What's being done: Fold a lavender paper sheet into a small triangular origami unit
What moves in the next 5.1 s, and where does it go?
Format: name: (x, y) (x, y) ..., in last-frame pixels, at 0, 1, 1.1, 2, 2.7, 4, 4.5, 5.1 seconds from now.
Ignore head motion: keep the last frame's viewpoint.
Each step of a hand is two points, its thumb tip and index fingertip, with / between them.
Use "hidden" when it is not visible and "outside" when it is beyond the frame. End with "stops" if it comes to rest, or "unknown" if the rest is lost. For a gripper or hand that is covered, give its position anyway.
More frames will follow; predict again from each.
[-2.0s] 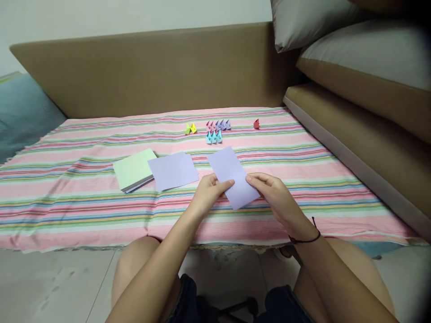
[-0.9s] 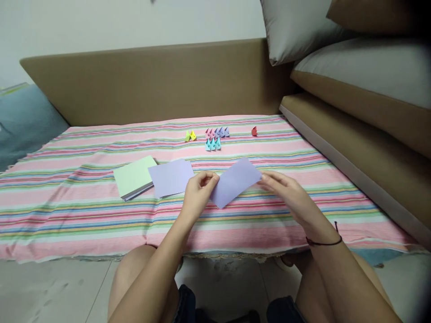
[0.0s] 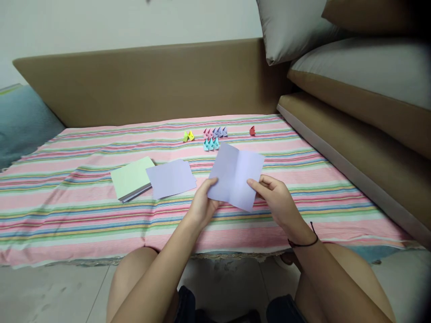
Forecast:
lavender paper sheet: (236, 177) (238, 182) (237, 181) (238, 198) (237, 197) (237, 193) (224, 187) (236, 196)
left hand: (218, 178)/(224, 173) (240, 189)/(236, 176) (237, 192)/(234, 176) (236, 193)/(237, 191) (231, 191)/(234, 192) (232, 192)/(235, 193) (216, 183)/(222, 186) (229, 190)/(233, 192)
right hand: (249, 180)/(255, 189) (244, 183)/(242, 174) (243, 184)/(247, 170) (242, 192)/(240, 196) (245, 189)/(243, 193) (244, 191)/(241, 193) (265, 179)/(262, 180) (246, 188)/(243, 195)

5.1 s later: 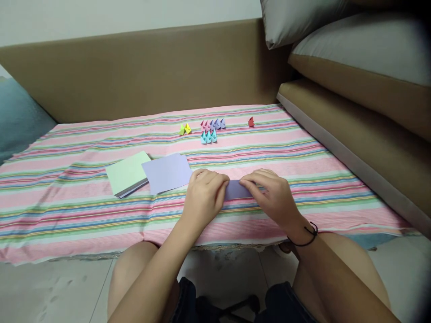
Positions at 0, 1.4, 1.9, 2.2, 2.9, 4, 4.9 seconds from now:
lavender paper sheet: (234, 189) (227, 185) (240, 184) (238, 176) (234, 182) (240, 164) (238, 177)
left hand: (226, 183)/(230, 185) (211, 180)/(221, 180) (213, 177)/(218, 177) (204, 165)/(210, 172) (228, 178)/(228, 175) (227, 177)/(225, 178) (229, 176)/(221, 178)
right hand: (243, 181)/(241, 188) (255, 176)/(251, 178) (254, 175)/(252, 178) (257, 170)/(254, 172) (245, 180)/(245, 168) (248, 176)/(248, 179) (246, 178)/(256, 167)

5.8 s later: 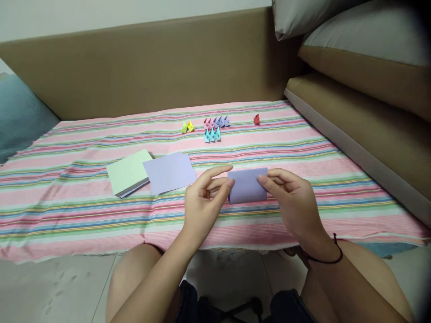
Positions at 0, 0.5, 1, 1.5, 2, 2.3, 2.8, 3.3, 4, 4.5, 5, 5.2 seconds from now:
lavender paper sheet: (247, 185) (244, 196) (244, 197) (245, 197) (245, 198) (244, 200) (239, 194) (235, 190) (236, 190) (235, 187) (233, 186) (231, 186)
left hand: (233, 182)/(232, 169) (238, 188)/(237, 177) (240, 189)/(241, 180) (238, 190)/(240, 180) (240, 190)/(240, 182) (240, 189)/(238, 181) (236, 184)/(235, 178) (231, 180)/(229, 175) (232, 180)/(231, 175) (230, 179)/(229, 174) (225, 176)/(223, 171) (224, 175)/(223, 171)
right hand: (258, 178)/(259, 181) (252, 185)/(253, 188) (252, 185)/(250, 186) (254, 186)/(252, 186) (252, 185)/(252, 187) (251, 183)/(250, 188) (247, 184)/(244, 186) (233, 193)/(231, 188) (233, 194)/(231, 191) (236, 191)/(234, 188) (236, 191)/(233, 189) (236, 192)/(235, 191)

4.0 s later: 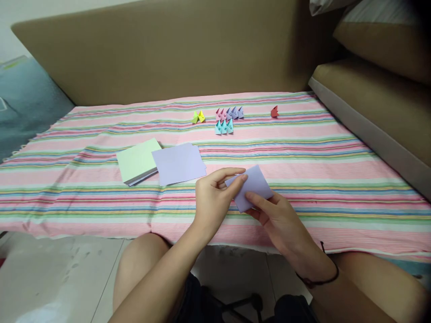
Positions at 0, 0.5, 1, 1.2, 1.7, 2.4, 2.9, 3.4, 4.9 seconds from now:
lavender paper sheet: (250, 188) (250, 184) (247, 183) (246, 183) (244, 181) (242, 180) (243, 183) (243, 182) (255, 202)
left hand: (246, 176)/(245, 171) (245, 175)/(244, 169) (240, 172)/(238, 165) (239, 170)/(237, 165) (238, 170)/(236, 165) (239, 169)/(236, 165) (237, 170)/(235, 166) (237, 169)/(235, 165) (256, 190)/(251, 183)
right hand: (247, 191)/(244, 188) (251, 189)/(248, 185) (251, 188)/(247, 186) (250, 190)/(249, 189) (254, 185)/(247, 187) (262, 178)/(253, 183) (246, 188)/(240, 190) (238, 193)/(234, 201) (259, 187)/(258, 188)

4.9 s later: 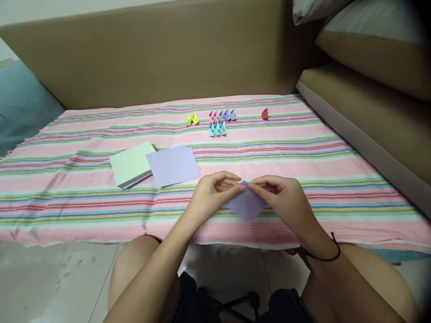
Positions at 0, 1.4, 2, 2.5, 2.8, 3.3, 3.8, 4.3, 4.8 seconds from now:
lavender paper sheet: (246, 201) (236, 200) (247, 192) (252, 175) (249, 174) (251, 183) (248, 181) (247, 181) (254, 178)
left hand: (246, 189)/(243, 183) (237, 185)/(243, 187) (220, 177)/(224, 181) (253, 185)/(247, 180) (239, 174)/(239, 179) (245, 179)/(242, 180) (238, 174)/(234, 190) (244, 177)/(241, 185) (237, 174)/(229, 185)
right hand: (250, 186)/(249, 187) (247, 187)/(242, 192) (260, 180)/(257, 185) (267, 170)/(265, 174) (264, 172)/(263, 174) (258, 177)/(258, 179) (256, 178)/(253, 168) (238, 198)/(241, 166) (255, 175)/(251, 175)

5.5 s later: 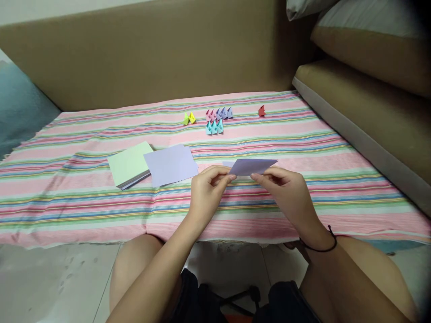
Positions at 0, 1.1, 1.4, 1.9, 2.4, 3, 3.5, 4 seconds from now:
lavender paper sheet: (250, 167) (245, 179) (244, 195) (238, 190) (240, 201) (251, 188) (250, 186) (242, 191)
left hand: (236, 175)/(237, 175) (242, 182)/(244, 182) (244, 182)/(243, 185) (235, 175)/(235, 180) (238, 187)/(236, 191) (238, 175)/(237, 180) (249, 186)/(243, 185) (233, 191)/(234, 190)
right hand: (253, 175)/(260, 185) (252, 174)/(249, 174) (249, 180)/(245, 184) (261, 171)/(259, 175) (245, 185)/(243, 191) (258, 173)/(258, 180) (251, 176)/(251, 176) (247, 181)/(248, 186)

